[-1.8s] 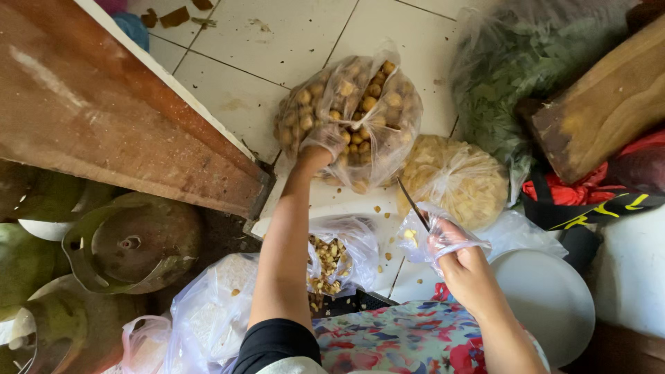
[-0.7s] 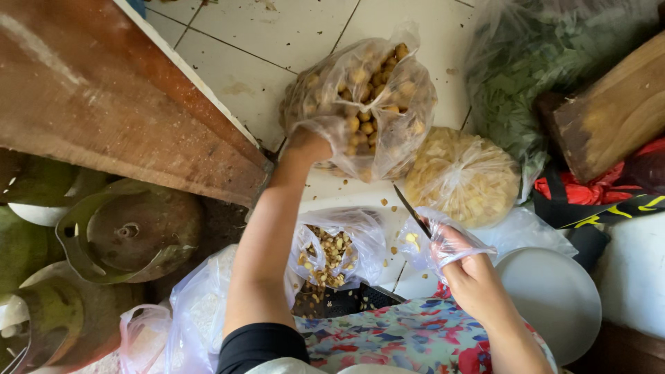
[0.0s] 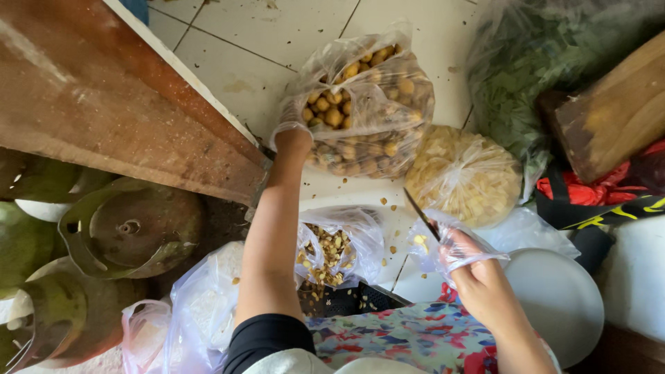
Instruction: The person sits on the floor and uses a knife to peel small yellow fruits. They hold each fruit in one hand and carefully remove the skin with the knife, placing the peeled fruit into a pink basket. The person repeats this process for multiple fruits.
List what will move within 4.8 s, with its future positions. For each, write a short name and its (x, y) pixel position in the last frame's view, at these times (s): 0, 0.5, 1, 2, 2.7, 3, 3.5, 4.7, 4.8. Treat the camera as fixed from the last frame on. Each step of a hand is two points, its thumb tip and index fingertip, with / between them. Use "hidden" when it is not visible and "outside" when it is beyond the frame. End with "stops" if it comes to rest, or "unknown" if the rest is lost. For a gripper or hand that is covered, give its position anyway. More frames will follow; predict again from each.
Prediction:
small dark-bladed knife: (425, 218) (401, 219) (367, 225) (375, 232) (385, 236) (383, 234) (386, 234) (262, 335) (263, 327)
small round yellow fruit: hidden hidden hidden hidden hidden hidden (320, 105) (280, 277) (287, 263)
left hand: (298, 126)/(291, 99) (312, 122)/(305, 105) (311, 133)/(301, 128) (298, 126)/(302, 117) (320, 111)/(316, 92) (325, 106)/(321, 94) (306, 109)/(318, 108) (295, 291)/(284, 284) (303, 275)/(292, 268)
right hand: (441, 255)/(433, 235) (420, 254)/(414, 233) (388, 260)/(391, 238) (397, 264)/(397, 241) (405, 269)/(406, 245) (404, 268)/(404, 243) (404, 268)/(402, 244) (308, 364)/(299, 356) (316, 358)/(301, 349)

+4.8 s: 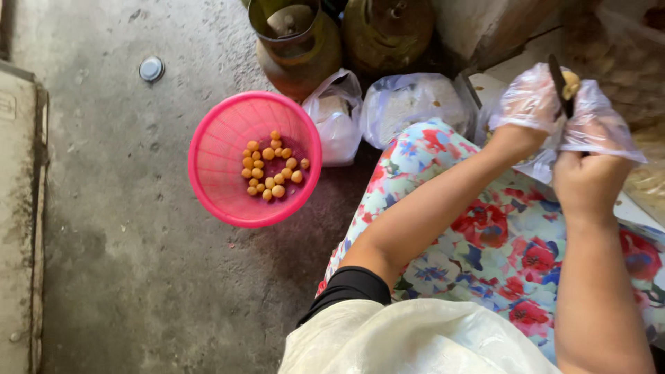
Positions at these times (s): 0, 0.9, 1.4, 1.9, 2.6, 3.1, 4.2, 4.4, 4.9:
small dark-bladed knife: (562, 91) (578, 108) (587, 117) (580, 125) (581, 125) (586, 121) (568, 119) (565, 121) (583, 119)
small round yellow fruit: (568, 83) (547, 112) (566, 130) (563, 113) (552, 129) (554, 131) (533, 124) (533, 121) (544, 127)
left hand: (569, 101)/(567, 90) (548, 95)/(557, 103) (560, 125)/(569, 123) (555, 102)/(564, 108) (551, 117)/(558, 104) (557, 109)/(556, 117) (528, 98)/(542, 110) (531, 115)/(536, 114) (549, 100)/(554, 110)
right hand: (579, 136)/(576, 123) (584, 147)/(589, 132) (593, 157)/(595, 145) (583, 162)/(586, 151) (585, 160)/(582, 146) (588, 155)/(587, 143) (576, 158)/(577, 137) (574, 160)/(576, 140) (579, 155)/(584, 135)

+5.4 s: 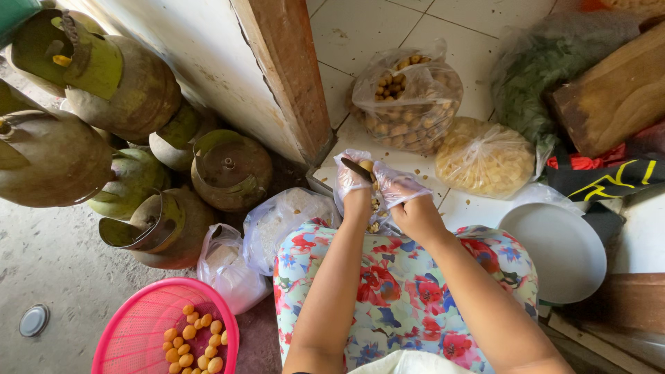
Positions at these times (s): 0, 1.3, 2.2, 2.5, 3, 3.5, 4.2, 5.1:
small dark-bladed knife: (365, 173) (373, 160) (375, 158) (370, 166) (371, 165) (367, 168) (364, 166) (373, 158)
left hand: (369, 194)/(368, 184) (348, 158)/(369, 163) (367, 160)/(370, 157) (355, 156)/(366, 158) (348, 152)/(362, 154) (356, 154)/(361, 155) (353, 151)/(368, 156) (359, 153)/(370, 157)
right hand: (390, 195)/(381, 182) (393, 183)/(387, 164) (393, 182)/(387, 172) (393, 188)/(384, 173) (393, 188)/(384, 173) (389, 188)/(379, 169) (390, 188)/(382, 170) (394, 180)/(385, 163)

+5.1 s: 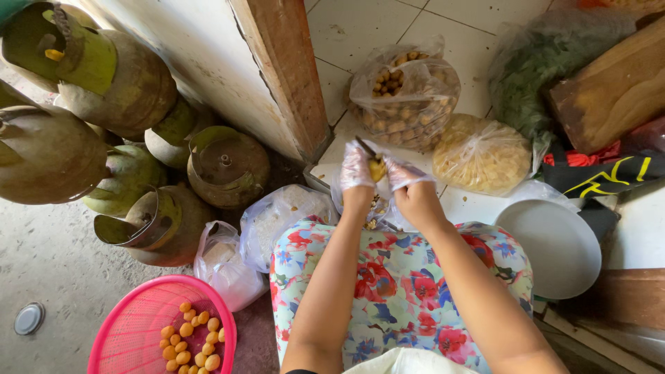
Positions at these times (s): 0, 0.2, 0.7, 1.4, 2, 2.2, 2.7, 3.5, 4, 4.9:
small dark-bladed knife: (373, 155) (381, 157) (377, 153) (363, 166) (364, 165) (366, 164) (374, 157) (374, 160) (364, 165) (375, 157)
small round yellow fruit: (376, 169) (369, 161) (375, 152) (366, 158) (368, 161) (370, 163) (378, 166) (370, 163) (365, 159) (375, 167)
left hand: (358, 150)/(370, 154) (356, 149)/(367, 150) (363, 151)/(374, 153) (353, 151)/(367, 154) (366, 169)/(365, 155) (367, 172)/(366, 157) (373, 165)/(369, 146) (357, 160)/(365, 162) (361, 166)/(358, 158) (372, 164)/(371, 155)

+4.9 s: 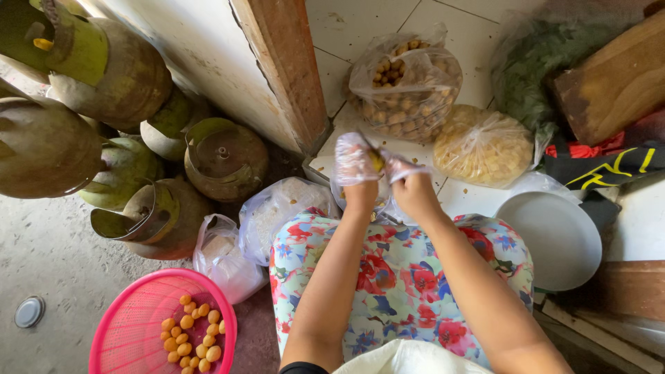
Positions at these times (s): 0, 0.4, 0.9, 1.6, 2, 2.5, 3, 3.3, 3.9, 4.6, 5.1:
small dark-bladed knife: (374, 152) (372, 156) (382, 149) (367, 159) (382, 154) (377, 152) (367, 160) (363, 161) (374, 154) (382, 149) (372, 157)
small round yellow fruit: (375, 161) (371, 152) (380, 160) (366, 154) (376, 159) (376, 161) (365, 152) (364, 154) (369, 156) (375, 159) (366, 151)
left hand: (372, 159)/(370, 149) (352, 150)/(368, 152) (375, 164)/(374, 151) (362, 153)/(365, 150) (374, 161)/(372, 151) (375, 162)/(372, 153) (347, 148)/(362, 145) (352, 151)/(366, 156) (359, 151)/(367, 148) (357, 149)/(371, 151) (351, 146)/(369, 145)

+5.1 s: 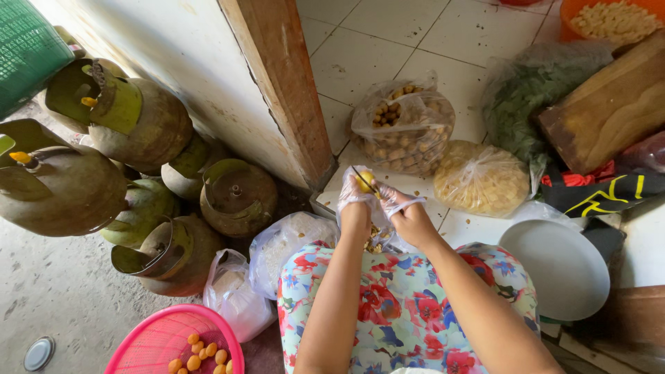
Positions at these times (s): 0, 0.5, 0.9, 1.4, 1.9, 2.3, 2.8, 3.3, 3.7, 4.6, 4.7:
small dark-bladed knife: (370, 186) (375, 186) (363, 195) (368, 189) (383, 177) (367, 193) (366, 187) (382, 174) (392, 164) (379, 177) (377, 176)
small round yellow fruit: (365, 181) (375, 191) (364, 191) (372, 196) (376, 179) (365, 179) (365, 182) (384, 188) (389, 180) (376, 194) (377, 193)
left hand: (351, 177)/(367, 175) (375, 187)/(377, 183) (354, 180)/(361, 185) (369, 187)/(369, 184) (362, 178)/(369, 175) (353, 185)/(369, 189) (354, 188)/(364, 199) (370, 182)/(377, 191) (379, 185)/(374, 174) (361, 184)/(362, 176) (364, 189)/(368, 184)
right hand: (382, 203)/(376, 187) (393, 204)/(386, 188) (396, 215)/(384, 203) (395, 209)/(385, 198) (398, 197)/(393, 175) (387, 209)/(381, 186) (391, 207)/(380, 187) (398, 194)/(391, 184) (397, 190)/(393, 174) (389, 202)/(387, 187) (388, 202)/(387, 186)

